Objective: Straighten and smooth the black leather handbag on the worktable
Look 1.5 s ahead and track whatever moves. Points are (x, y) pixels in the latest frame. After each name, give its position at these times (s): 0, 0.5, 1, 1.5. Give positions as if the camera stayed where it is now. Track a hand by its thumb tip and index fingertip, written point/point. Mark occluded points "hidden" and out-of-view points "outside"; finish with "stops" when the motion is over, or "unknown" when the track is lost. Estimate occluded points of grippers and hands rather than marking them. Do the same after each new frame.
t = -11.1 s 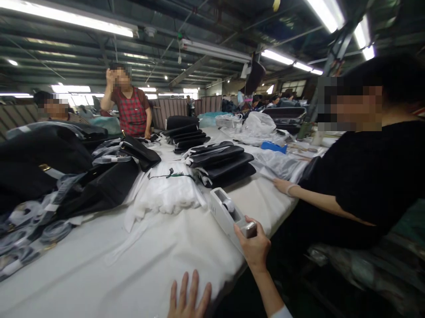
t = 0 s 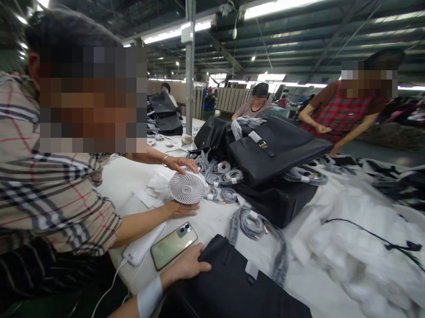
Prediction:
black leather handbag: (236, 287) (237, 289) (237, 296) outside

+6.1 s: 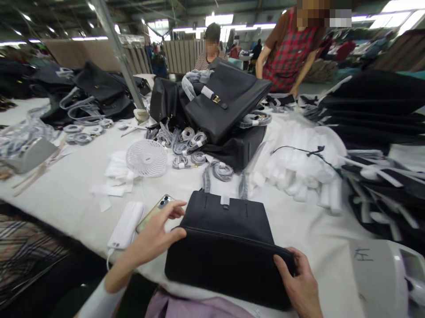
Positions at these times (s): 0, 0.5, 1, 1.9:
left hand: (187, 231)/(186, 210) (188, 223)/(185, 224) (191, 218)/(185, 217) (241, 267)/(246, 235)

